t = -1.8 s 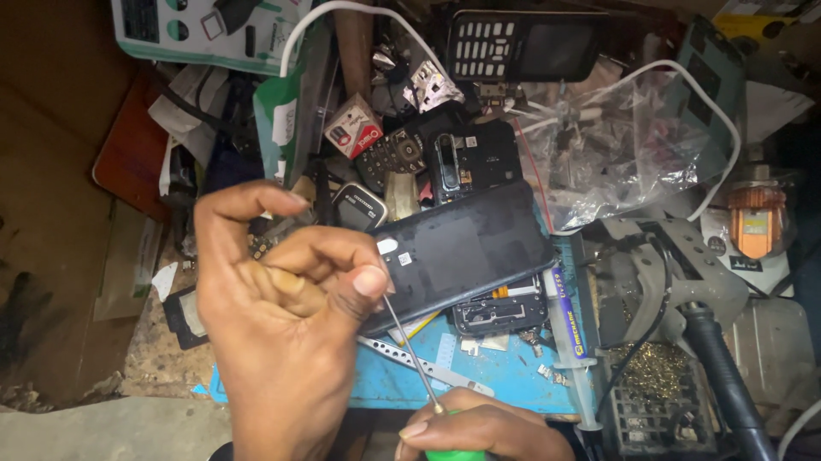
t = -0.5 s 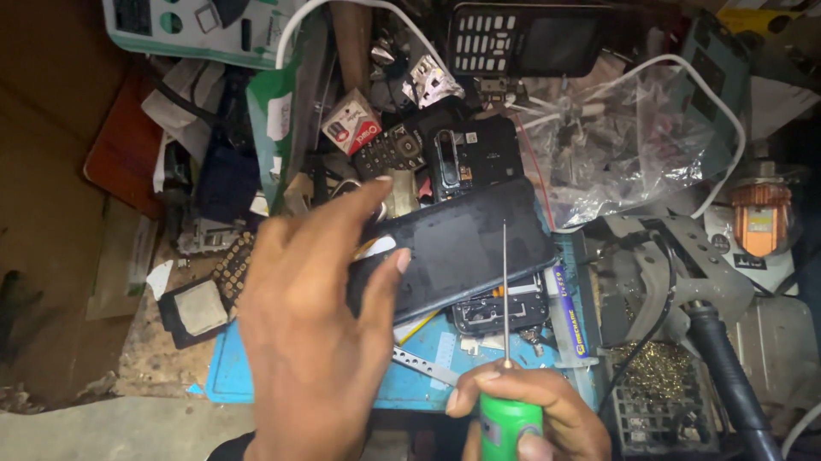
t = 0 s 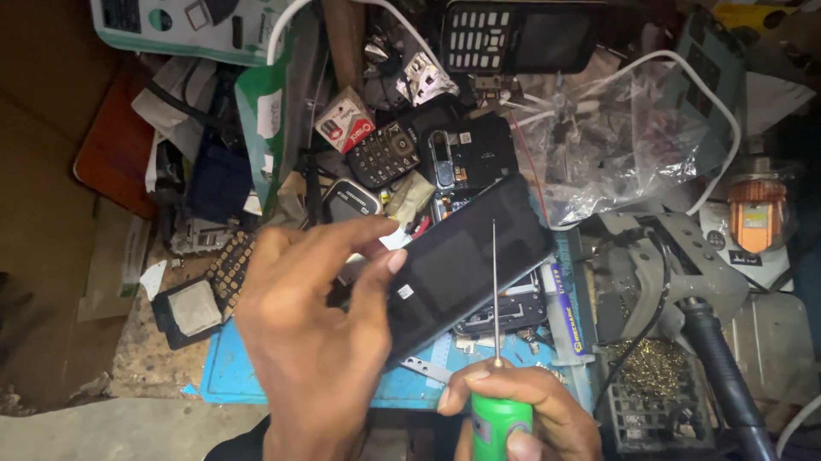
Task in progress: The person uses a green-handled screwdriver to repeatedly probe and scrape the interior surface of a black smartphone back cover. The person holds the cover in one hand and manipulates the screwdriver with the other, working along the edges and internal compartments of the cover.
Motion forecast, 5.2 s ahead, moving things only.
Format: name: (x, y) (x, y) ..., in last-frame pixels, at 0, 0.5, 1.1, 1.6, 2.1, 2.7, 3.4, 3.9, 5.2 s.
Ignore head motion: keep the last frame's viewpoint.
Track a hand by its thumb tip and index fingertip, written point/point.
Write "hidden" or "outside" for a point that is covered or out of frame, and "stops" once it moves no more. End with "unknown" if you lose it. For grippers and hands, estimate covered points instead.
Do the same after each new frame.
black smartphone back cover: (452, 266) (459, 226) (425, 236) (336, 210) (334, 215) (352, 215) (376, 224) (380, 227) (334, 222)
green-handled screwdriver: (500, 407) (492, 401) (500, 402) (486, 418) (499, 442) (488, 443) (488, 418) (488, 421) (488, 444)
left hand: (388, 261)/(383, 219) (386, 248)/(402, 221) (421, 270)/(428, 187) (257, 244)/(378, 177) (259, 243)/(377, 180) (289, 233)/(387, 179) (320, 243)/(416, 195) (321, 243)/(416, 197) (284, 249)/(371, 175)
right hand: (521, 435)/(481, 380) (489, 438)/(476, 348) (506, 429)/(484, 343) (486, 441)/(467, 333) (505, 448)/(475, 358) (483, 457)/(459, 379) (485, 441)/(460, 361) (485, 440)/(459, 367) (484, 459)/(455, 406)

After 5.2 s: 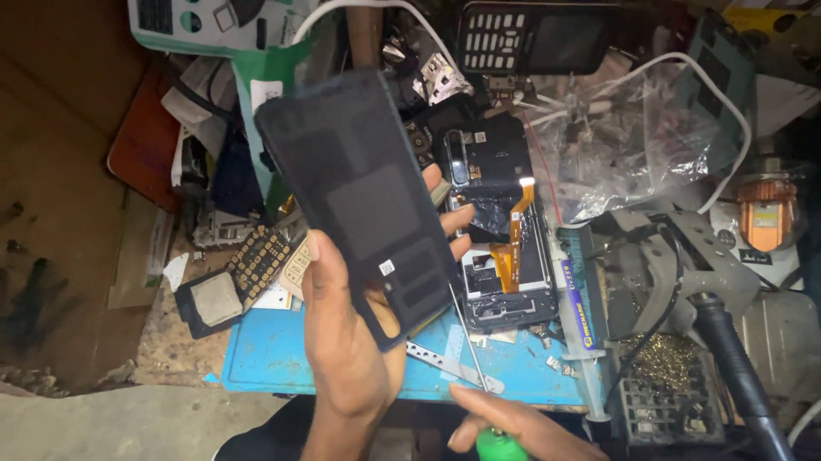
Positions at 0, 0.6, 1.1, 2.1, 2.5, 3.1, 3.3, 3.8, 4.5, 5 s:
black smartphone back cover: (357, 207) (352, 205) (346, 200) (399, 220) (387, 231) (387, 228) (387, 220) (385, 221) (379, 229) (366, 222)
green-handled screwdriver: (498, 439) (473, 444) outside outside outside outside outside (500, 454) outside outside
left hand: (309, 232)/(390, 165) (293, 235)/(379, 162) (290, 230)/(382, 165) (329, 257)/(442, 194) (317, 257)/(430, 198) (317, 245)/(422, 187) (318, 240)/(422, 183) (319, 241)/(423, 186) (309, 242)/(417, 186) (298, 240)/(405, 183)
right hand: (494, 453)/(465, 401) outside/(443, 419) outside/(436, 429) outside/(469, 382) outside/(453, 360) outside/(474, 357) outside/(472, 358) outside/(467, 361) outside/(488, 404) outside/(450, 365)

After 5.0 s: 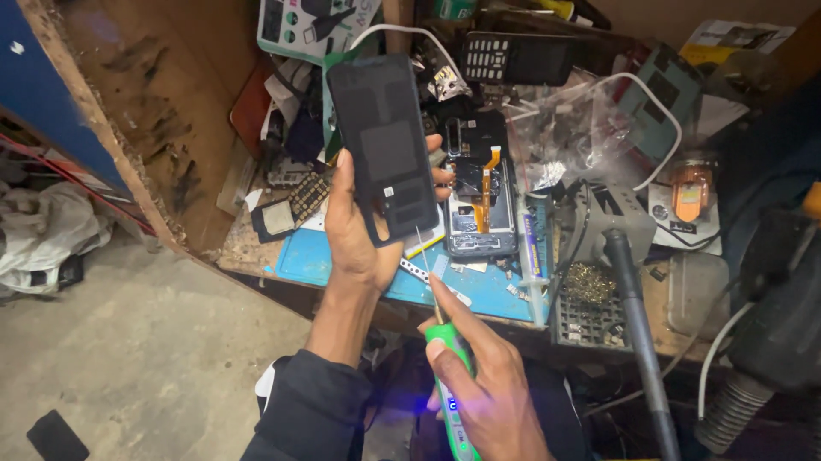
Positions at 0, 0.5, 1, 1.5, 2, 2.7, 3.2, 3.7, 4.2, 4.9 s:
green-handled screwdriver: (446, 350) (445, 355) (442, 362) (442, 363) (437, 368) (433, 365) (435, 369) (439, 366) (449, 359) (449, 358)
right hand: (431, 345)/(434, 275) (436, 353)/(425, 294) (437, 364)/(420, 307) (438, 371)/(417, 313) (436, 371)/(411, 315) (431, 371)/(405, 314) (433, 370)/(405, 322) (438, 373)/(410, 317) (444, 358)/(423, 305) (444, 359)/(422, 312)

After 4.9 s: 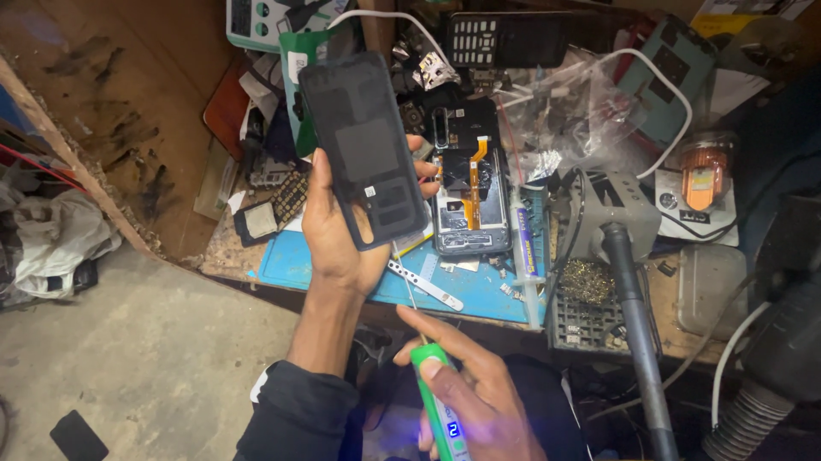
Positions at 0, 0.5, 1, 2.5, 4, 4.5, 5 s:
black smartphone back cover: (363, 149) (361, 150) (362, 149) (361, 150) (360, 150) (380, 155) (387, 167)
green-handled screwdriver: (432, 364) (440, 359) (443, 358) (437, 364) (446, 360) (462, 353) (457, 355)
left hand: (313, 148)/(389, 127) (312, 149)/(387, 126) (313, 149)/(389, 126) (312, 149)/(390, 128) (312, 149)/(390, 129) (333, 149)/(406, 137) (380, 168)/(376, 133)
right hand: (425, 366)/(407, 315) (434, 359)/(417, 303) (437, 356)/(422, 301) (432, 363)/(416, 307) (441, 359)/(427, 304) (461, 359)/(462, 293) (448, 366)/(465, 291)

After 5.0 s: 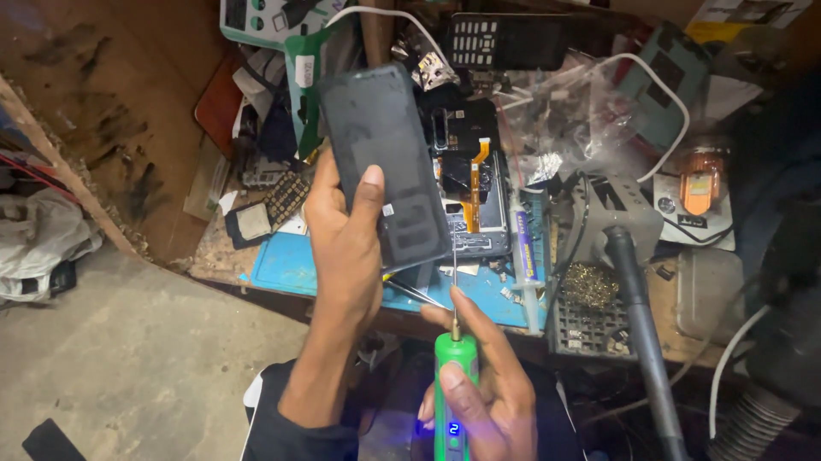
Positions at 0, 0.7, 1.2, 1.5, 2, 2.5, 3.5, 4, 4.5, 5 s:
black smartphone back cover: (386, 169) (420, 209) (379, 225) (421, 241) (459, 240) (395, 269) (406, 242) (301, 203) (287, 202) (288, 204)
green-handled screwdriver: (455, 360) (453, 365) (441, 381) (458, 369) (478, 375) (447, 387) (453, 367) (420, 384) (406, 400) (402, 404)
left hand: (379, 170)/(375, 133) (447, 231)/(436, 225) (347, 185)/(359, 215) (402, 207)/(404, 249) (327, 201)/(288, 171) (376, 218)/(323, 152) (398, 276)/(404, 234) (238, 212)/(326, 175) (216, 224)/(288, 161) (219, 220)/(288, 156)
right hand: (447, 371)/(462, 295) (441, 387)/(463, 305) (428, 402)/(436, 317) (451, 398)/(460, 307) (468, 397)/(484, 308) (438, 416)/(440, 332) (445, 392)/(457, 305) (411, 400)/(412, 311) (396, 415)/(379, 340) (397, 422)/(373, 346)

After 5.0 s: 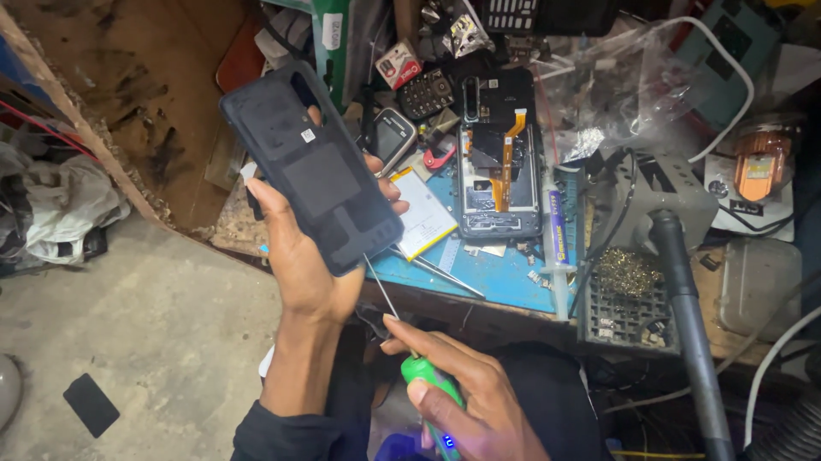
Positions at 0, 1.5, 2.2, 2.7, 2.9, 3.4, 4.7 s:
right hand: (417, 395)/(394, 319) (411, 406)/(381, 348) (413, 406)/(384, 345) (412, 405)/(382, 344) (410, 396)/(385, 336) stops

